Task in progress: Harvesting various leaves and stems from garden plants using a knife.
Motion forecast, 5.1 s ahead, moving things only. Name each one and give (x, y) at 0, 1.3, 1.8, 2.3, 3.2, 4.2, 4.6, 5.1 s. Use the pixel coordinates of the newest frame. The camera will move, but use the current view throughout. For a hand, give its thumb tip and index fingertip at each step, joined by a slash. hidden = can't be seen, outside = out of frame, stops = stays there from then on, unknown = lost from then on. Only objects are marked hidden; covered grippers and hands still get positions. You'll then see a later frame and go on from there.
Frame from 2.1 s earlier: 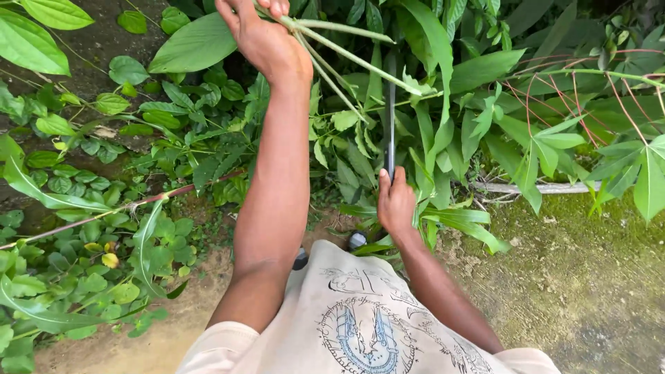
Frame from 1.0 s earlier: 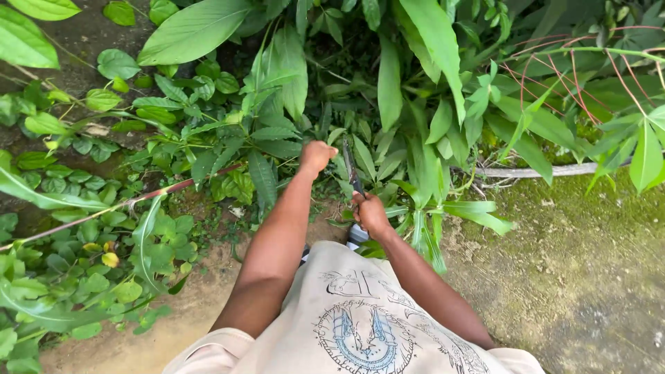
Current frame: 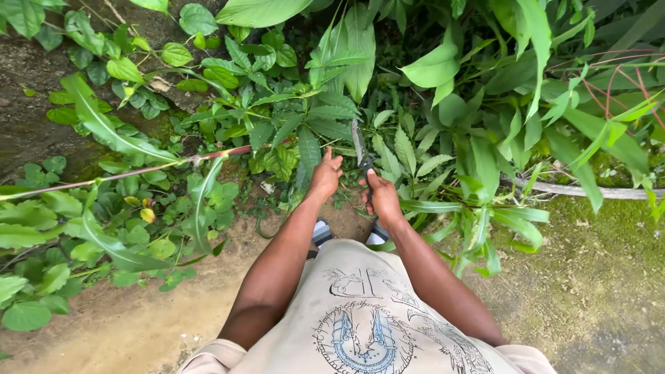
black-handled knife: (361, 153) (296, 152) (436, 122) (328, 172) hidden (298, 208) (252, 248) (244, 273)
plant with narrow serrated leaves: (303, 109) (311, 110) (426, 120) (430, 110) stops
reddish corn stalk with long leaves: (187, 160) (187, 160) (187, 160) (187, 160) (373, 42) (332, 81) stops
left hand: (334, 165)/(329, 149) (292, 181)/(292, 166) (306, 186)/(312, 175) (321, 172)/(309, 164) (358, 177)/(345, 162) (288, 239)/(282, 232) (251, 276)/(247, 270) (221, 311)/(216, 294)
right hand: (369, 171)/(361, 184) (298, 166)/(306, 167) (428, 131)/(429, 142) (337, 180)/(343, 182) (387, 142)/(394, 143) (311, 220)/(321, 219) (268, 257)/(271, 258) (263, 271)/(263, 275)

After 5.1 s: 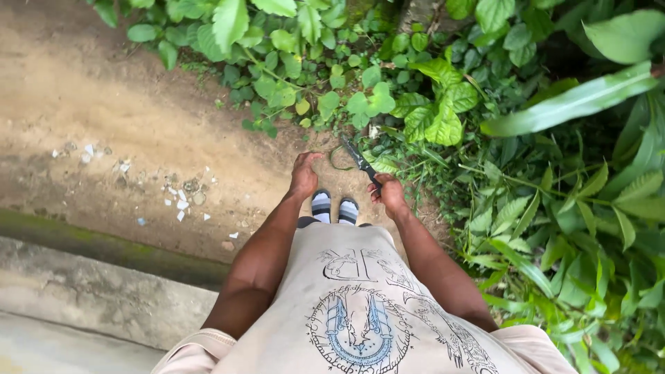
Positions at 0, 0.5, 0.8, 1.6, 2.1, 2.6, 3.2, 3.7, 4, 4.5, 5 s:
black-handled knife: (361, 162) (352, 169) (353, 166) (333, 137) (365, 155) (383, 120) (341, 138) (314, 144) (314, 144) (312, 143) (324, 143)
branching herb stem with green and yellow leaves: (317, 102) (317, 102) (317, 102) (317, 102) (317, 102) (317, 102) (313, 115) (301, 118) (304, 118) (310, 125) (306, 130)
left hand: (311, 171)/(322, 156) (327, 188)/(327, 179) (314, 189)/(327, 180) (309, 166)/(309, 162) (329, 162)/(331, 167) (334, 185)/(333, 185) (316, 192)/(316, 195) (307, 183)/(309, 184) (304, 175)/(303, 174) (311, 147)/(312, 147) (312, 137)/(312, 131)
right hand: (377, 174)/(371, 178) (373, 182)/(373, 187) (365, 177)/(368, 182) (349, 160)/(348, 159) (378, 170)/(375, 169) (384, 131)/(387, 123) (356, 149)/(356, 149) (323, 160)/(326, 149) (316, 157)/(321, 153) (311, 157)/(316, 153) (329, 156)/(333, 147)

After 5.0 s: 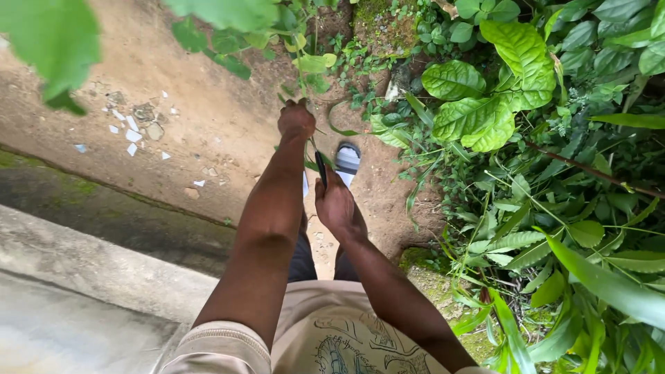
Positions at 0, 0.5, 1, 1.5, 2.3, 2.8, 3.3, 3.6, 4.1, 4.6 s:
black-handled knife: (317, 156) (330, 171) (303, 99) (293, 98) (336, 65) (323, 62) (323, 59) (324, 59) (345, 68) (353, 133)
branching herb stem with green and yellow leaves: (299, 83) (275, 90) (277, 69) (271, 84) (267, 87) (275, 94) (276, 94) (280, 93) (287, 111) (286, 97)
left hand: (304, 114)/(306, 101) (280, 150)/(279, 152) (265, 160)/(261, 153) (299, 139)/(290, 131) (282, 86)/(272, 71) (292, 79)/(285, 75) (289, 71)/(288, 75) (295, 74)/(293, 74) (304, 95)/(304, 96) (292, 112)/(293, 100)
right hand: (319, 179)/(328, 163) (351, 187)/(352, 176) (315, 135)/(316, 116) (311, 131)/(313, 111) (332, 104)/(338, 103) (334, 92)/(341, 86) (331, 75)/(340, 70) (332, 74)/(340, 73) (348, 81)/(356, 82) (358, 151)/(364, 159)

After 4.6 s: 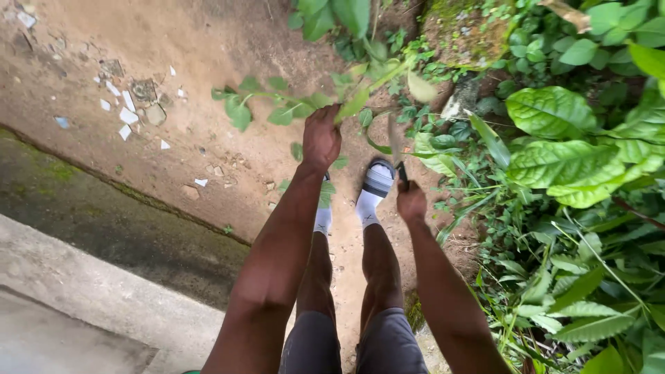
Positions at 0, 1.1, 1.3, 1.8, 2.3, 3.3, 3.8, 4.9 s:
black-handled knife: (397, 154) (562, 265) (583, 284) (600, 317) (612, 342) outside outside outside
branching herb stem with green and yellow leaves: (327, 102) (457, 175) (477, 187) (473, 201) (453, 226) (420, 213) (415, 221) (383, 186)
small green herb leaf: hidden hidden hidden hidden (580, 367) (552, 317) (589, 349) outside
left hand: (336, 124)/(340, 108) (438, 161)/(451, 152) (460, 173)/(472, 167) (448, 188)/(464, 175) (429, 185)/(450, 179) (386, 183)/(394, 184) (366, 181)/(376, 184) (308, 166)/(321, 162)
right hand: (400, 178)/(405, 187) (496, 321)/(485, 309) (514, 341)/(501, 327) outside/(516, 362) outside (568, 353)/outside (589, 357)/(600, 368) outside

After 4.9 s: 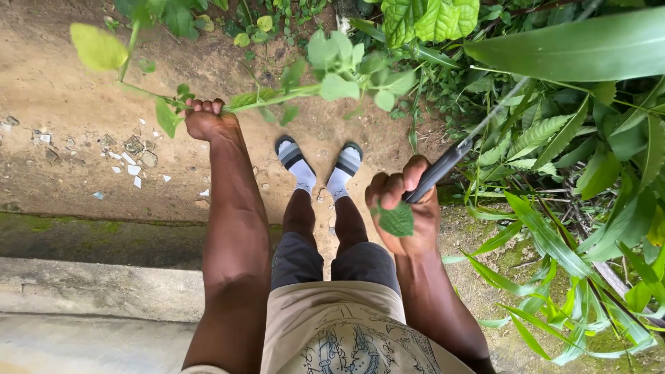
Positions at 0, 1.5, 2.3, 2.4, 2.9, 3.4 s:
black-handled knife: (478, 130) (390, 117) (343, 125) (353, 122) (351, 119) (317, 122)
branching herb stem with green and yellow leaves: (260, 101) (266, 94) (284, 60) stops
left hand: (190, 111)/(191, 102) (225, 94)/(236, 86) (322, 125)/(317, 120) (324, 138)/(317, 135) (328, 144)/(320, 134) (311, 138)/(308, 129)
right hand: (404, 203)/(413, 189) (361, 156)/(361, 149) (349, 157)/(353, 161) (350, 158)/(350, 154) (351, 150)/(351, 155) (328, 158)/(334, 150)

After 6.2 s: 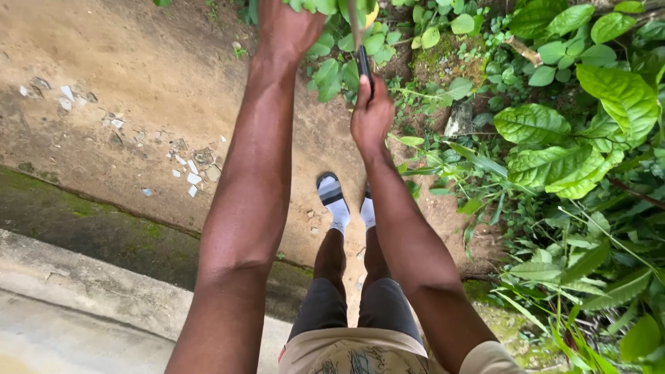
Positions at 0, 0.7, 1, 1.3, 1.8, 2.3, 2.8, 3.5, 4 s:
black-handled knife: (359, 47) (378, 15) outside (366, 5) outside outside outside (386, 12) (360, 55)
left hand: outside outside outside outside (342, 19)/outside outside outside outside outside
right hand: (365, 79)/(365, 77) (383, 29)/(390, 19) (378, 20)/(385, 9) (375, 22)/(380, 13) (391, 20)/(394, 7) (398, 16)/(402, 9) (394, 10)/outside (403, 35)/(403, 27) (358, 70)/(363, 58)

